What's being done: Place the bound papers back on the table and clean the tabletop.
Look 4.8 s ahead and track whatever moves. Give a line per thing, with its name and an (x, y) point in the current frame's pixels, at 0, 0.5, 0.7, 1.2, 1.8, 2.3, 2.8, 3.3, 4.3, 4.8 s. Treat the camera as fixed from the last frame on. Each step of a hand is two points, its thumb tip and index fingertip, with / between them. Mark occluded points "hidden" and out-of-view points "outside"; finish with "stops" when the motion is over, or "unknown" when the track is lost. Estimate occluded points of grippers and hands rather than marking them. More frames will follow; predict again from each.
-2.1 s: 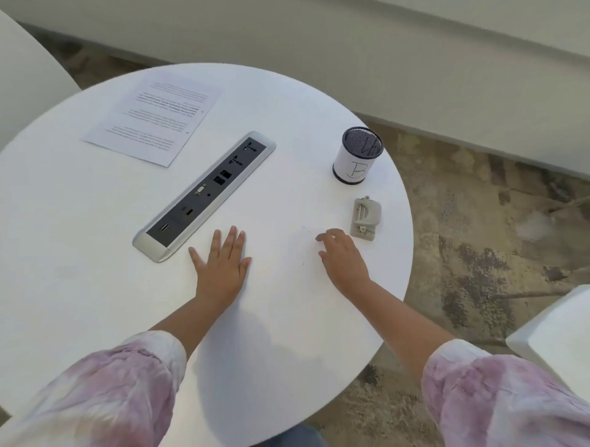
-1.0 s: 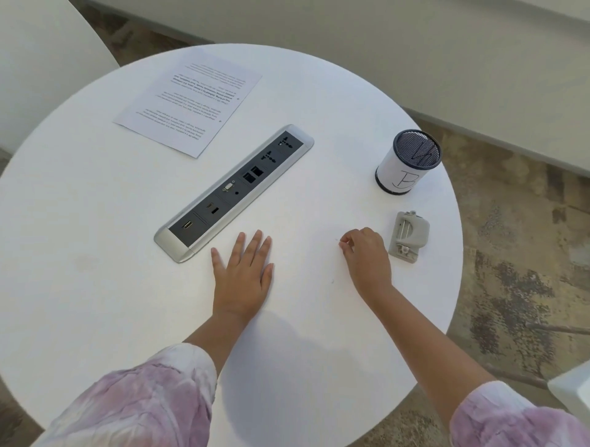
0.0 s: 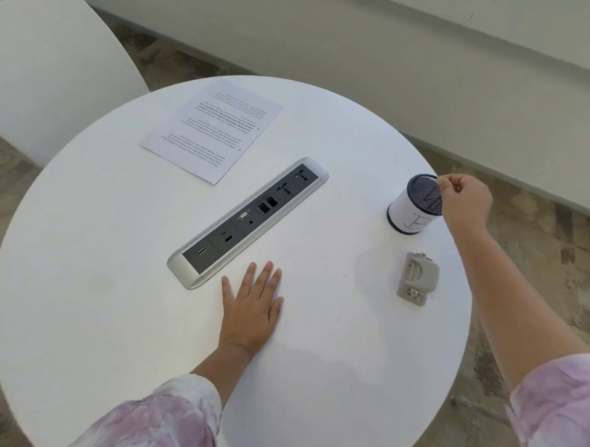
right hand: (446, 177)/(440, 180) (437, 186)/(430, 186) (372, 244)/(372, 238) (339, 323)/(342, 314) (342, 313)/(340, 316) (355, 295)/(349, 302) (340, 308)/(343, 304) (344, 307)/(343, 300) (353, 286)/(353, 283) (356, 284)/(354, 287)

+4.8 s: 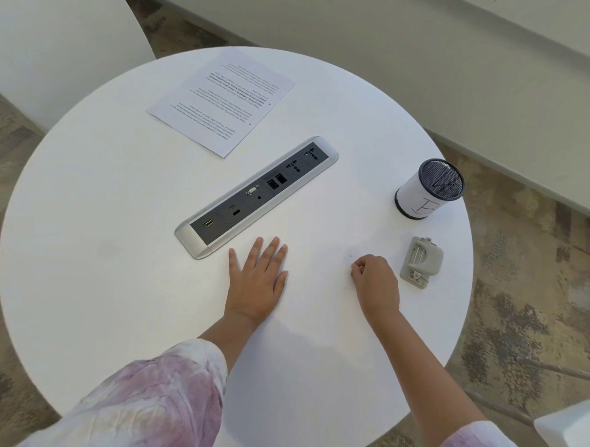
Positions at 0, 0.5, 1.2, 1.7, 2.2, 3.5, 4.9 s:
tiny white paper punch-out: (353, 266) (351, 271) (447, 176) hidden hidden hidden hidden
tiny white paper punch-out: (351, 255) (351, 255) hidden hidden (353, 257) (435, 187) hidden
right hand: (361, 264)/(358, 268) (358, 265)/(358, 268) (452, 174)/(441, 181) (438, 177)/(435, 178) (355, 259)/(354, 257) (439, 186)/(436, 197) (349, 290)/(348, 290)

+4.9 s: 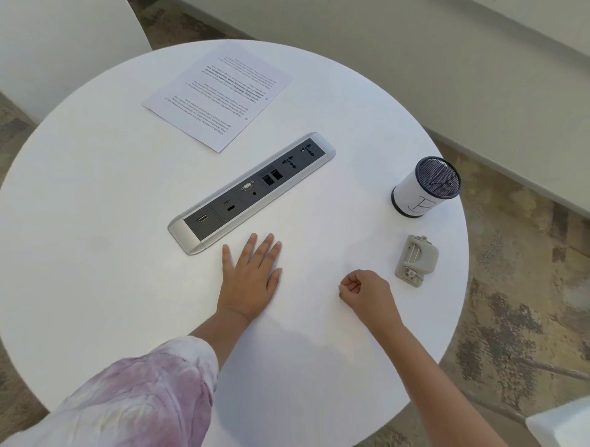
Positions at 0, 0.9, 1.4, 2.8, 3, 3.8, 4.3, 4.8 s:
tiny white paper punch-out: (340, 287) (359, 259) (445, 175) hidden hidden hidden hidden hidden
tiny white paper punch-out: hidden hidden hidden hidden hidden (345, 269) (348, 262) (432, 179)
right hand: (343, 287)/(343, 288) (362, 257)/(360, 259) (449, 176)/(442, 187) (353, 264)/(352, 267) (354, 262)/(353, 266) (359, 261)/(355, 264) (355, 260)/(352, 265) (441, 181)/(437, 195)

